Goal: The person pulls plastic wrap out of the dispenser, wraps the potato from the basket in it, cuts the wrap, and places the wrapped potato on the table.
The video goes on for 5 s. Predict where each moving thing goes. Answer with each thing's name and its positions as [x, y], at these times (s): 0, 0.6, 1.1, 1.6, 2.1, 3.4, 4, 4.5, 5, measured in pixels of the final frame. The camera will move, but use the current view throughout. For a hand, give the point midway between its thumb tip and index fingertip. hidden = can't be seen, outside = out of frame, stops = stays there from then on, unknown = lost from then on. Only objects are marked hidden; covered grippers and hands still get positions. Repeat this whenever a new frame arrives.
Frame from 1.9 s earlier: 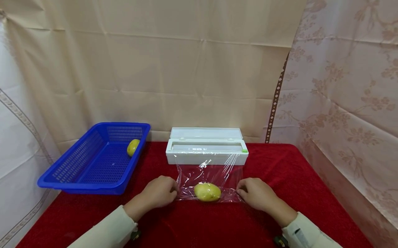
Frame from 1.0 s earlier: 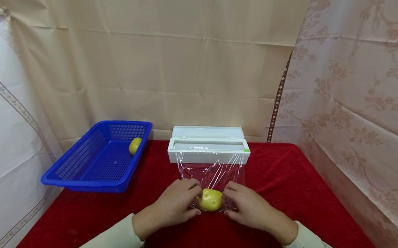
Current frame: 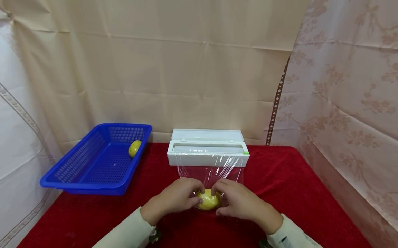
yellow potato: [208, 200] [207, 193] [206, 190] [207, 188] [208, 183] stops
clear plastic wrap sheet: [210, 178] [208, 173] [209, 173] [208, 171] [209, 170] [209, 169] [212, 172] [227, 172] [227, 172]
left hand: [204, 198] [202, 189] [203, 183] [204, 182] [203, 181] [201, 180] [202, 178] [215, 165] [229, 153]
right hand: [215, 205] [212, 195] [211, 192] [212, 188] [214, 182] [218, 176] [244, 158] [244, 152] [243, 153]

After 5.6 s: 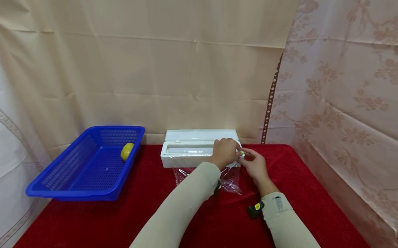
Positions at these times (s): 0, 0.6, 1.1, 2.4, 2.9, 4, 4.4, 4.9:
green cutter slider: [241, 153] [240, 153] [239, 154] [211, 153] [206, 153] [201, 153] [194, 153] [186, 152]
left hand: [242, 151] [240, 152] [237, 152] [212, 152] [206, 152] [201, 152] [194, 152] [187, 153]

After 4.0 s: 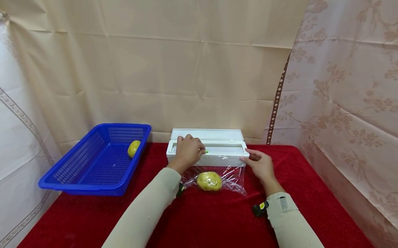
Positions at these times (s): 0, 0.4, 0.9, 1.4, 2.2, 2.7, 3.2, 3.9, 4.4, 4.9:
green cutter slider: [206, 152] [199, 151] [191, 151] [184, 150] [174, 151] [171, 150] stops
left hand: [206, 151] [199, 151] [192, 151] [184, 151] [174, 150] [171, 149] [178, 153] [178, 153] [178, 159] [173, 171]
right hand: [244, 153] [245, 153] [244, 153] [244, 153] [244, 153] [244, 153] [244, 153] [246, 155] [247, 158] [251, 176]

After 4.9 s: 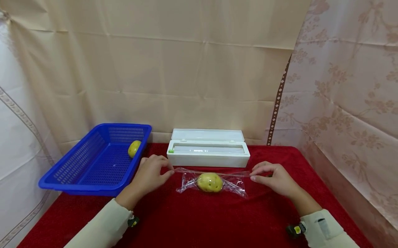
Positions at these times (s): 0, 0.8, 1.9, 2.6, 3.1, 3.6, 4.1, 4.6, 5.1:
yellow potato: [210, 183] [210, 183] [210, 201] [210, 194] [212, 185] [208, 188] [207, 198] stops
clear plastic wrap sheet: [211, 181] [211, 185] [206, 200] [206, 192] [212, 187] [210, 191] [209, 203] stops
left hand: [174, 172] [175, 186] [207, 229] [204, 224] [205, 194] [203, 187] [202, 194] [202, 197] [199, 200]
right hand: [252, 177] [247, 192] [213, 200] [210, 196] [211, 186] [212, 185] [216, 197] [215, 196] [218, 201]

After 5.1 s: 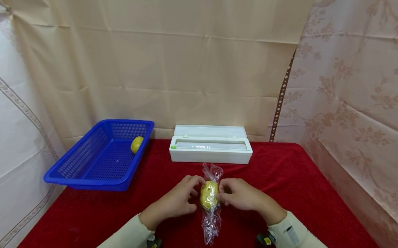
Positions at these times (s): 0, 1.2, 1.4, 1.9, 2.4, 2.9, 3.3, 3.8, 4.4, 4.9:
clear plastic wrap sheet: [211, 200] [211, 195] [211, 193] stops
left hand: [202, 196] [209, 208] [212, 206] [211, 201] [209, 194] [206, 189] [207, 192] [210, 190] [210, 194] [207, 193]
right hand: [220, 197] [213, 206] [214, 199] [213, 201] [214, 194] [217, 191] [212, 191] [212, 190] [210, 190] [214, 187]

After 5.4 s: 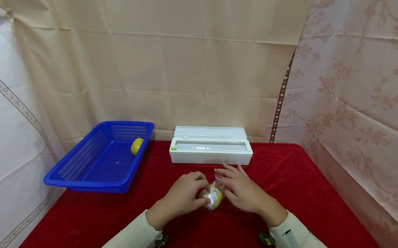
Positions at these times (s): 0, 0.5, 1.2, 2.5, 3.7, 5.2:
clear plastic wrap sheet: [213, 194] [221, 199] [215, 202] [211, 193] stops
left hand: [210, 197] [205, 192] [206, 196] [211, 193] [209, 189] [210, 196]
right hand: [220, 189] [226, 190] [220, 199] [215, 190] [215, 189] [213, 194]

